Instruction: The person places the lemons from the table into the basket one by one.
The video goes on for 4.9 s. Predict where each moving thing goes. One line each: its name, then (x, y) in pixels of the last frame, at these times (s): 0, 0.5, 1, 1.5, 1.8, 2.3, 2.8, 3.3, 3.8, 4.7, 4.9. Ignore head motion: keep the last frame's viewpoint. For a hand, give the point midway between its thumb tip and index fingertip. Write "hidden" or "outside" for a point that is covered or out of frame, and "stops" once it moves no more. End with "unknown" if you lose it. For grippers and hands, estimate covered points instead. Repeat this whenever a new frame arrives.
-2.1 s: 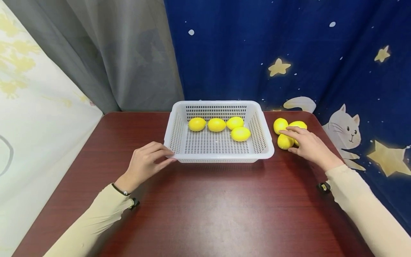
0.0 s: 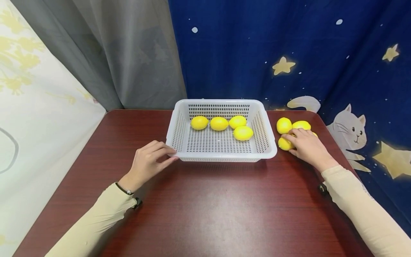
yellow lemon: (287, 143) (286, 142) (287, 136) (289, 127) (288, 122) (281, 118) (267, 113) (251, 111) (239, 109) (217, 111) (210, 116)
right hand: (282, 145) (282, 143) (284, 137) (286, 128) (285, 124) (278, 118) (263, 113) (247, 111) (234, 109) (211, 111) (204, 116)

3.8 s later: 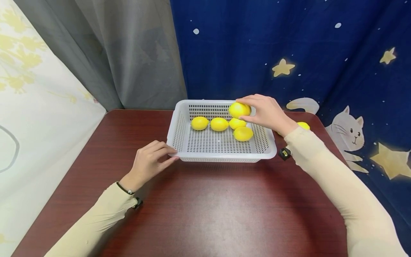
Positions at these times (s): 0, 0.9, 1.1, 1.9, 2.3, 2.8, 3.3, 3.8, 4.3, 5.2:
yellow lemon: (240, 110) (218, 112) (211, 116) (198, 124) (196, 127) (196, 130) stops
right hand: (234, 110) (211, 112) (204, 116) (192, 125) (190, 128) (189, 131) stops

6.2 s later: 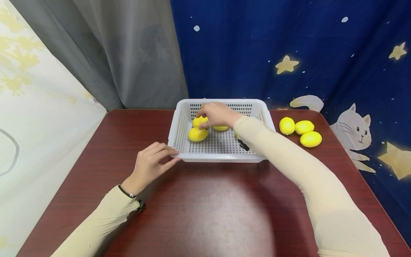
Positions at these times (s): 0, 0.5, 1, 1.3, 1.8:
right hand: (194, 123) (203, 117) (214, 114) (222, 113) unknown

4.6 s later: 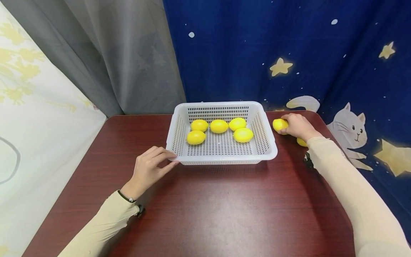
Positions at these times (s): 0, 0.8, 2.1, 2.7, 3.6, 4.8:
yellow lemon: (281, 126) (280, 125) (283, 113) (283, 107) (263, 103) (234, 111)
right hand: (277, 124) (277, 124) (279, 112) (278, 106) (259, 103) (231, 112)

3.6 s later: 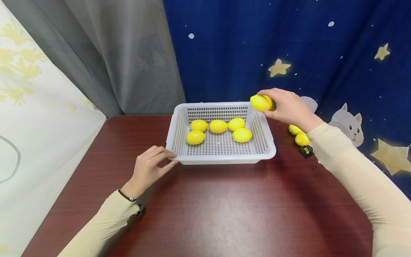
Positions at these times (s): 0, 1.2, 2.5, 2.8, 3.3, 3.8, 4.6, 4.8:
yellow lemon: (261, 103) (231, 109) (213, 123) (212, 124) (212, 122) (212, 122) (211, 129) (211, 132)
right hand: (258, 103) (230, 111) (215, 125) (214, 126) (212, 125) (213, 126) (212, 132) (213, 132)

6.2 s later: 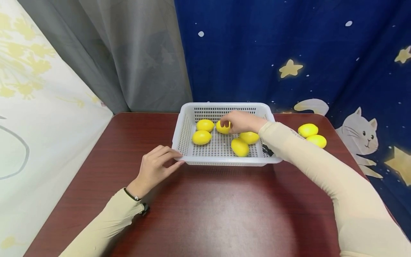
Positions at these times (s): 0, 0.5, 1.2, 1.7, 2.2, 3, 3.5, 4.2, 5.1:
right hand: (223, 130) (231, 121) (248, 115) (262, 113) (274, 111) (296, 114) (301, 123) (302, 127) (299, 128)

